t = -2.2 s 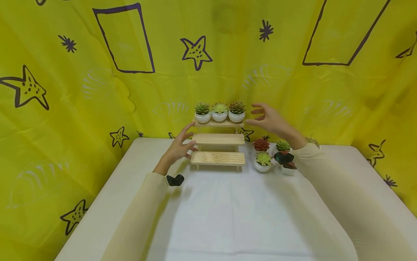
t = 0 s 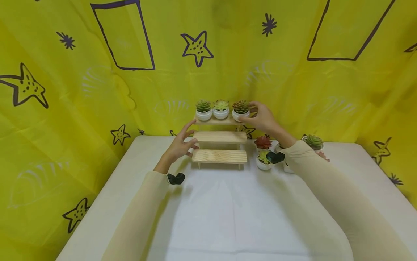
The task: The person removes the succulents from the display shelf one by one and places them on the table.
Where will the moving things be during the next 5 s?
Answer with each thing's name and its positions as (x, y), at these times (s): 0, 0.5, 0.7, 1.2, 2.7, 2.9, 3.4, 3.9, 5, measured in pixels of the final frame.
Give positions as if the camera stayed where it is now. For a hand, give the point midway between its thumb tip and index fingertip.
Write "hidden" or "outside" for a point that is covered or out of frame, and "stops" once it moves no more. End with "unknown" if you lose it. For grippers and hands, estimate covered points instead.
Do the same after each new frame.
red-tipped green succulent in white pot: (241, 111) (246, 116) (250, 120) (258, 132) (268, 173) (268, 175) (267, 180) stops
right hand: (246, 111) (253, 116) (257, 119) (265, 132) (276, 174) (275, 176) (273, 180) (275, 180) (279, 180)

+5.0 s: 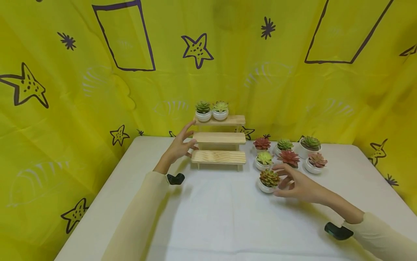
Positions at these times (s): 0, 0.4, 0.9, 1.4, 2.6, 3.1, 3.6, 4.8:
right hand: (277, 181) (282, 175) (279, 164) (268, 145) (234, 115) (229, 112) (225, 112) (224, 112)

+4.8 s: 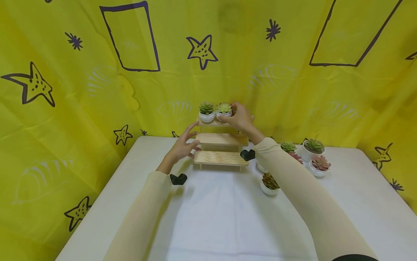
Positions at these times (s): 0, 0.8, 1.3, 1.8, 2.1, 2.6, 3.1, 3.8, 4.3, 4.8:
pale green succulent in white pot: (224, 112) (228, 110) (232, 113) (242, 121) (248, 129) (263, 141) (279, 154) (293, 166) (296, 174) (298, 181)
right hand: (227, 113) (232, 111) (236, 115) (246, 122) (254, 130) (268, 141) (284, 154) (299, 167) (303, 174) (304, 182)

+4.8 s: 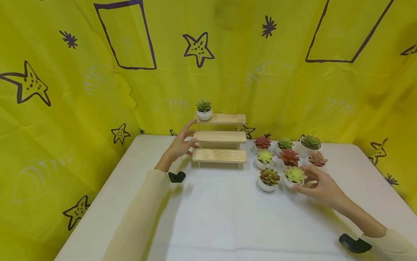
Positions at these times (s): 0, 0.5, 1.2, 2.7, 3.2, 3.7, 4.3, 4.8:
right hand: (300, 178) (300, 181) (301, 182) (307, 164) (295, 149) (273, 133) (246, 119) (229, 112)

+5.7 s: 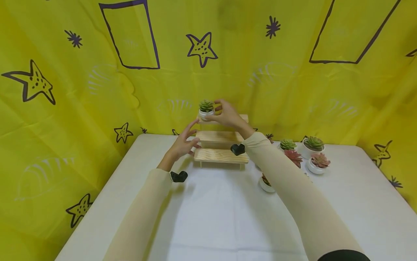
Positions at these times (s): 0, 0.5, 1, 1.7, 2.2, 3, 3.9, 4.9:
dark green succulent in white pot: (207, 110) (207, 110) (207, 110) (207, 110) (212, 109) (238, 114) (304, 146) (330, 179)
right hand: (212, 110) (211, 111) (211, 111) (211, 111) (216, 110) (243, 116) (312, 147) (337, 182)

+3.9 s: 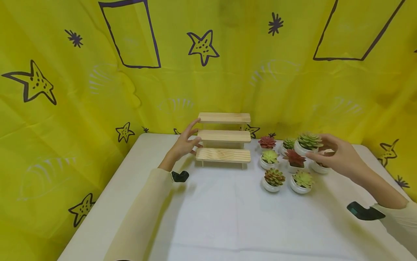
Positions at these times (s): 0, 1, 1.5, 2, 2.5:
dark green succulent in white pot: (308, 145) (334, 179) (332, 183) stops
right hand: (315, 146) (341, 182) (339, 186) (341, 186) (343, 180)

